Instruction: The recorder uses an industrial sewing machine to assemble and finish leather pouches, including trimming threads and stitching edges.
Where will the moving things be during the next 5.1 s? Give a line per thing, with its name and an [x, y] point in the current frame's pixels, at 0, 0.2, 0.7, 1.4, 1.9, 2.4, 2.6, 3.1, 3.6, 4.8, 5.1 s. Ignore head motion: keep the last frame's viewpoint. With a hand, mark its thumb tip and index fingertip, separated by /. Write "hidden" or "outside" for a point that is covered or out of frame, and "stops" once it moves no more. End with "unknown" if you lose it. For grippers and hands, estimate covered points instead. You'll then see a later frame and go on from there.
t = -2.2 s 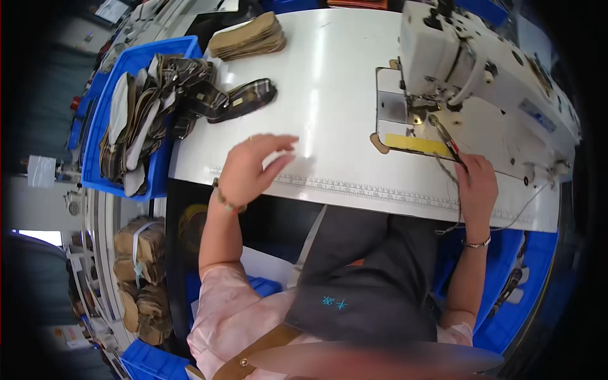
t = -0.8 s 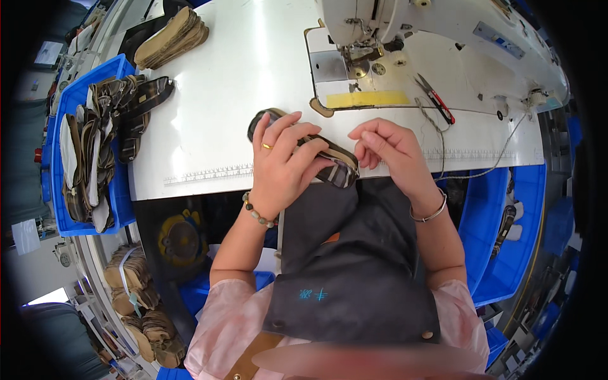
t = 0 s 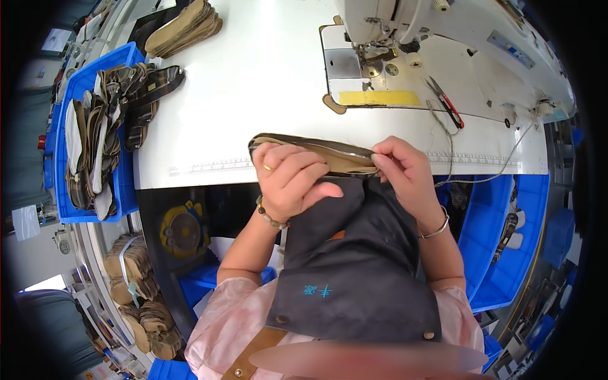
brown plaid zippered pouch: [318, 156] [322, 156] [325, 183] [337, 206] [334, 200] [339, 202] [342, 202] [331, 171] [326, 181] [308, 198] [313, 200]
left hand: [329, 169]/[319, 168] [275, 138]/[249, 114] [305, 152]/[272, 115] [352, 194]/[322, 133] [341, 185]/[324, 143] [342, 191]/[328, 159] [334, 185]/[326, 162] [316, 169]/[320, 165] [315, 174]/[322, 166] [245, 195]/[256, 177] [265, 200]/[276, 183]
right hand: [374, 159]/[373, 159] [386, 172]/[383, 172] [381, 199]/[374, 199] [351, 172]/[352, 179] [358, 168]/[358, 174] [346, 180]/[348, 182] [342, 181]/[345, 183] [339, 174]/[347, 164] [338, 183]/[339, 177] [373, 192]/[360, 178] [366, 198]/[355, 184]

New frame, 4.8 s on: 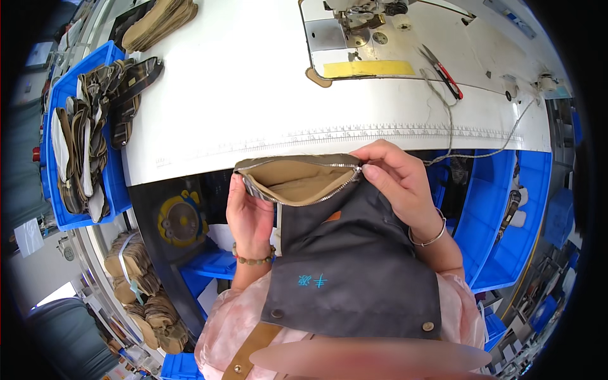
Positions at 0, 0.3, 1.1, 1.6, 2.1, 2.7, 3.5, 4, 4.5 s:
brown plaid zippered pouch: [297, 180] [303, 181] [304, 197] [315, 193] [318, 192] [312, 182] [323, 177] [318, 182] hidden
red and black thread snips: [442, 72] [442, 72] [442, 72] [442, 72] [442, 72] [442, 72] [432, 65] [432, 93] [435, 87]
left hand: [234, 180]/[243, 161] [256, 183]/[266, 165] [271, 198]/[268, 185] [312, 188]/[313, 185] [313, 186]/[318, 182] [316, 190]/[313, 184] [312, 177]/[314, 174] [296, 160]/[308, 159] unknown
right hand: [367, 169]/[352, 154] [359, 176]/[346, 162] [340, 199]/[328, 173] [334, 193]/[327, 169] [337, 191]/[330, 174] [338, 184]/[333, 178] [431, 70]/[432, 62] [418, 85]/[420, 78] [428, 90]/[434, 87]

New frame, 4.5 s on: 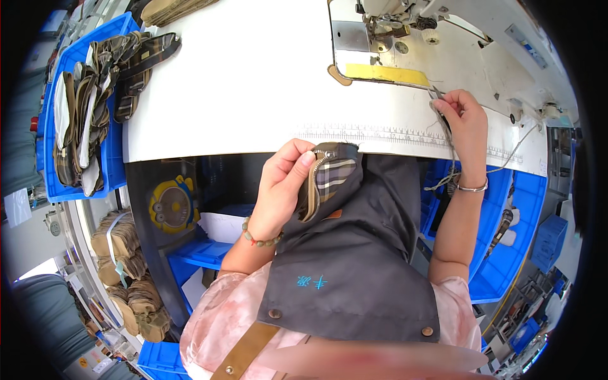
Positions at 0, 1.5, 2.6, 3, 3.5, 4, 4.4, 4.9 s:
red and black thread snips: [446, 102] [364, 163] [356, 159] [349, 161] [349, 161] [353, 159] [341, 189] [332, 214]
right hand: [439, 103]/[444, 101] [361, 171]/[361, 146] [356, 167]/[355, 146] [354, 170]/[349, 150] [354, 168]/[351, 148] [353, 164]/[352, 145] [319, 198]/[336, 174] [325, 204]/[330, 193]

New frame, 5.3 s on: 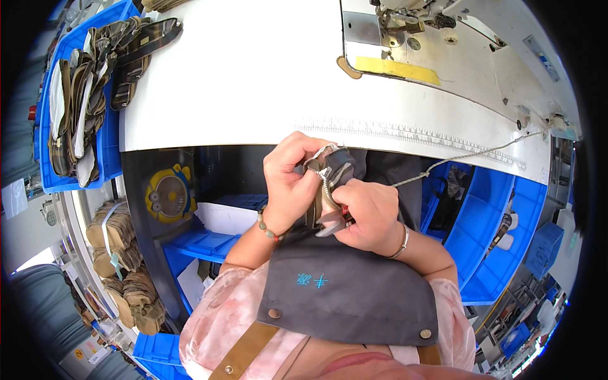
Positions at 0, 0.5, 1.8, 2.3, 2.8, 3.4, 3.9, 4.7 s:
brown plaid zippered pouch: [330, 178] [326, 188] [326, 178] [328, 176] [329, 166] [325, 163] [333, 161] [336, 161]
red and black thread snips: [342, 220] [379, 179] [354, 174] [376, 159] [380, 164] [373, 182] [384, 146] [364, 155]
left hand: [315, 161]/[324, 149] [322, 175]/[330, 155] [314, 172]/[312, 177] [315, 170]/[312, 174] [315, 169]/[305, 162] [345, 179]/[340, 171] [334, 165]/[330, 165] [333, 161]/[330, 163]
right hand: [328, 209]/[336, 199] [348, 186]/[353, 172] [356, 182]/[351, 165] [360, 182]/[362, 161] [353, 165]/[355, 163] [356, 176]/[361, 172] [368, 159]/[376, 138] [378, 165]/[372, 148]

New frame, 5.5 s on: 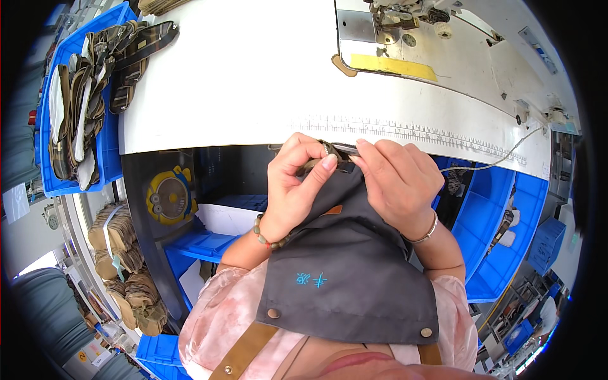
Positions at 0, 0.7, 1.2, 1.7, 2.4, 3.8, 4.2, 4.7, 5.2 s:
brown plaid zippered pouch: [333, 159] [333, 160] [336, 158] [336, 156] [316, 155] [312, 166] [312, 164] [321, 176] [321, 173]
red and black thread snips: [356, 151] [364, 173] [388, 142] [395, 155] [378, 152] [367, 160] [368, 160] [371, 161] [373, 160]
left hand: [332, 160]/[330, 161] [340, 170]/[336, 166] [342, 173]/[337, 168] [340, 166]/[335, 161] [306, 144]/[288, 125] [323, 163]/[303, 161] [326, 167]/[308, 159] [323, 168]/[322, 157] [326, 167]/[313, 157]
right hand: [370, 159]/[366, 143] [360, 166]/[360, 156] [364, 145]/[373, 134] [363, 157]/[363, 150] [349, 156]/[346, 153] [338, 162]/[337, 157] [342, 161]/[344, 160] [342, 160]/[342, 170] [345, 161]/[347, 171]

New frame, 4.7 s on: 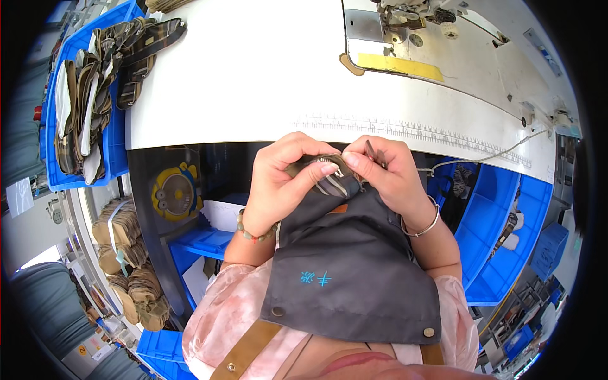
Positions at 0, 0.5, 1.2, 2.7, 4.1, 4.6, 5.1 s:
brown plaid zippered pouch: [328, 174] [328, 171] [334, 171] hidden [346, 161] [357, 162] [365, 165]
red and black thread snips: [377, 160] [380, 159] [379, 165] [373, 153] [384, 150] [402, 167] [394, 169]
left hand: [330, 166]/[329, 155] [333, 165]/[320, 155] [344, 182]/[338, 177] unknown
right hand: [348, 158]/[348, 169] [352, 159]/[354, 169] [360, 169]/[360, 158] [381, 164]/[380, 142] [369, 151]/[378, 147] [412, 176]/[411, 157] [409, 183]/[408, 175]

